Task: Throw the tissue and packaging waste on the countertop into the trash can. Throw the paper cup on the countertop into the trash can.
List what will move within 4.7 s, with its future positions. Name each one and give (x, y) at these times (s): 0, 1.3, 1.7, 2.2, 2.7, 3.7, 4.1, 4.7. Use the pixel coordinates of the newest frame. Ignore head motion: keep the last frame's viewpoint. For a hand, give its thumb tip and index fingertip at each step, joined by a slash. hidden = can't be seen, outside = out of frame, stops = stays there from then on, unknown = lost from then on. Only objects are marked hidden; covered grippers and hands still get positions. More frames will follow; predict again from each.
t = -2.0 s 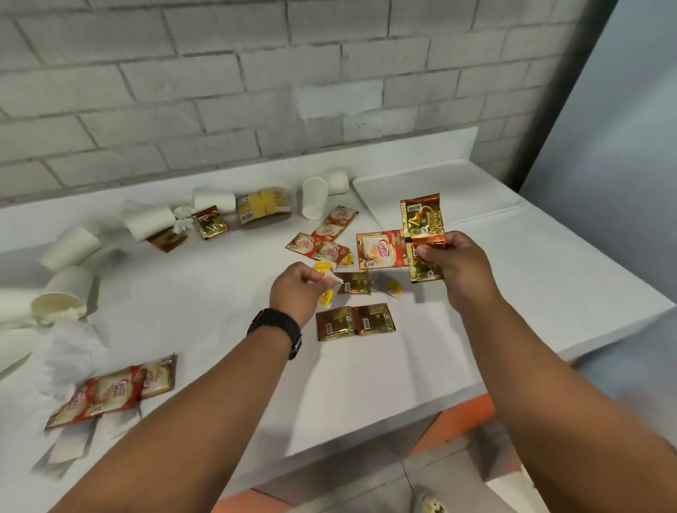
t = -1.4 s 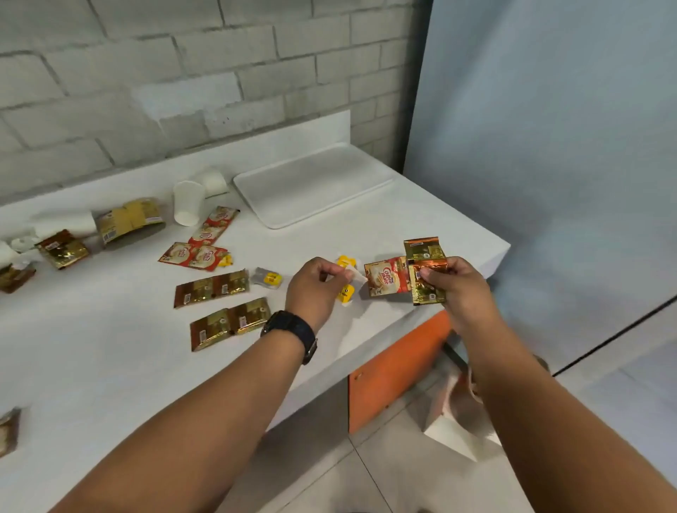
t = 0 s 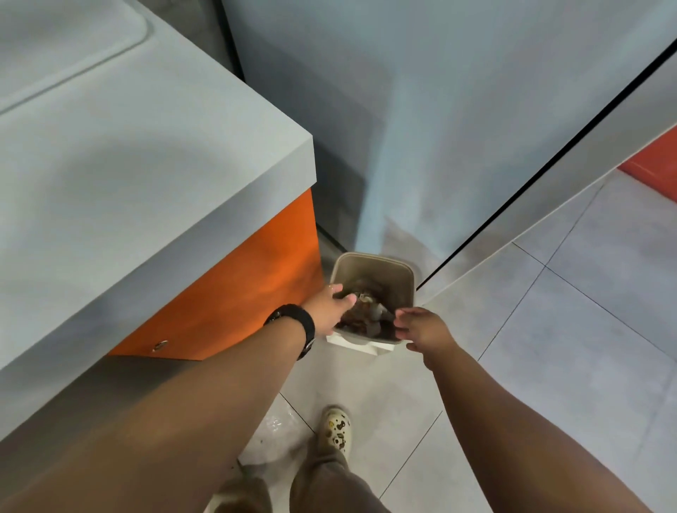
left hand: (355, 296)/(344, 286) outside outside outside unknown
right hand: (398, 314)/(396, 315) outside outside outside outside outside outside outside

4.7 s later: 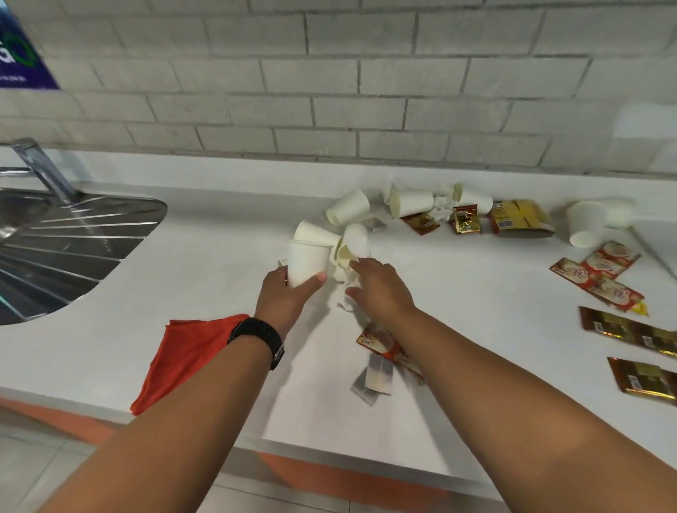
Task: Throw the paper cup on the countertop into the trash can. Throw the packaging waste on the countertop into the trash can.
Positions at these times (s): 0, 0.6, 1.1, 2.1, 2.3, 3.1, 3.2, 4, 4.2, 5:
white paper cup: (308, 262) (315, 269) (487, 282) outside outside outside outside outside hidden hidden
crumpled white tissue: (345, 277) (362, 282) (522, 308) outside outside outside outside hidden hidden hidden
left hand: (324, 274)/(315, 274) (330, 281)/(322, 278) (507, 302)/(490, 288) outside outside outside outside outside outside outside
right hand: (350, 286)/(352, 263) (380, 289)/(376, 283) (545, 321)/(540, 309) outside outside outside outside outside outside outside

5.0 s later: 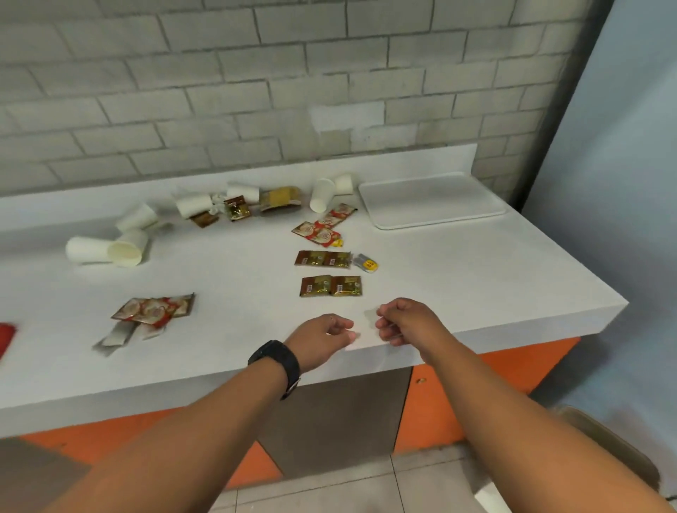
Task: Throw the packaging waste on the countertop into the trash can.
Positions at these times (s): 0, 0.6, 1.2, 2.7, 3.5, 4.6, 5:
brown and gold sachet strip: (331, 286) (331, 286) (340, 289) (535, 388) (611, 458) hidden hidden
tea bag with yellow tag: (365, 262) (365, 262) hidden (582, 431) hidden hidden hidden
left hand: (356, 332)/(354, 324) (326, 295)/(324, 293) (335, 283)/(320, 265) (530, 387)/(520, 391) (610, 451)/(607, 445) (406, 355)/(409, 351) (278, 345)/(283, 339)
right hand: (385, 309)/(378, 315) (362, 281)/(360, 289) (354, 255)/(366, 254) (583, 428)/(592, 427) (650, 504)/(646, 508) (424, 345)/(421, 346) (314, 334)/(309, 334)

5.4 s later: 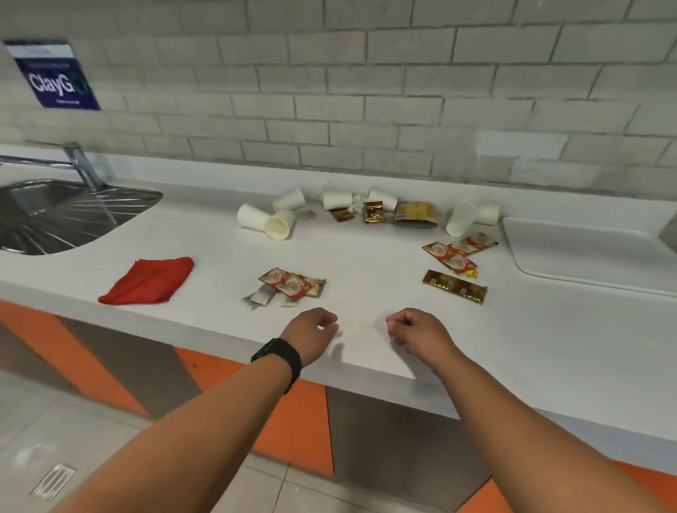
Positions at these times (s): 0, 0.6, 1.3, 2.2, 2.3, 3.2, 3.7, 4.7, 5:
red creamer sachet strip: (286, 282) (286, 282) (282, 277) (315, 253) (326, 256) (604, 386) outside hidden hidden
bunch of white tea bags: (260, 296) (260, 296) (263, 291) (281, 267) (292, 267) (549, 370) outside hidden hidden
left hand: (335, 322)/(336, 317) (274, 282)/(267, 289) (266, 294)/(256, 284) (277, 265)/(274, 258) (289, 263)/(286, 255) (547, 362)/(546, 351) outside outside outside
right hand: (390, 322)/(385, 322) (329, 287)/(329, 287) (283, 286)/(292, 277) (320, 252)/(315, 255) (330, 255)/(326, 258) (618, 389)/(607, 392) outside outside outside

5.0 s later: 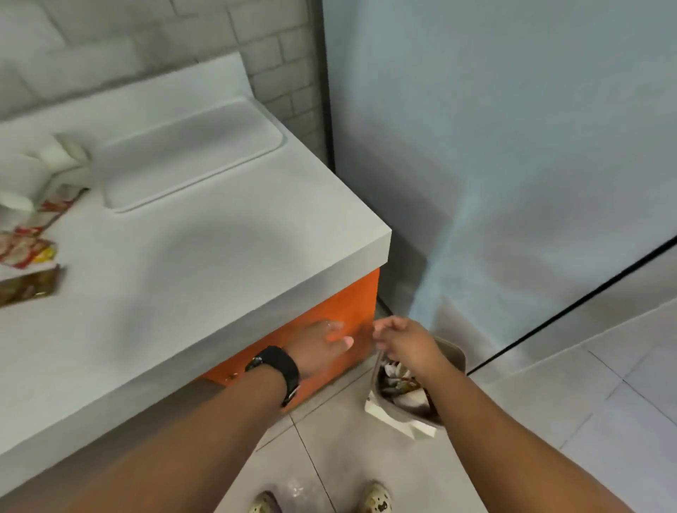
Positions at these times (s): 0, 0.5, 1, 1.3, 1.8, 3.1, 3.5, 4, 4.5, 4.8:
red creamer sachet strip: outside outside outside outside outside outside (223, 309) (426, 387) hidden hidden
white tea bag: outside outside outside outside hidden outside (202, 299) (364, 359) (393, 375) hidden
left hand: (352, 339)/(344, 324) (171, 321)/(178, 311) outside outside outside outside (195, 301)/(204, 282) (363, 356)/(374, 340) (390, 364)/(391, 348) (384, 364)/(378, 341)
right hand: (378, 332)/(374, 333) (214, 289)/(207, 298) outside outside outside outside (232, 325)/(230, 315) (425, 390)/(425, 379) (432, 392)/(429, 390) (433, 384)/(427, 382)

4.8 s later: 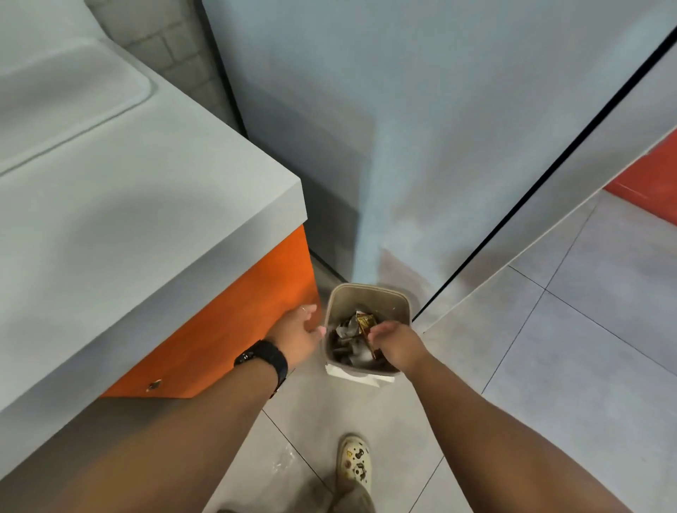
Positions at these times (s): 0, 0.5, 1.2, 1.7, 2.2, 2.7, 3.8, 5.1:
brown and gold sachet strip: outside outside outside outside outside outside outside (347, 342)
left hand: (324, 328)/(315, 307) (168, 358)/(177, 335) outside outside outside outside outside (326, 337)/(321, 335)
right hand: (378, 337)/(372, 336) (212, 259)/(200, 268) outside outside outside outside outside (355, 334)/(355, 332)

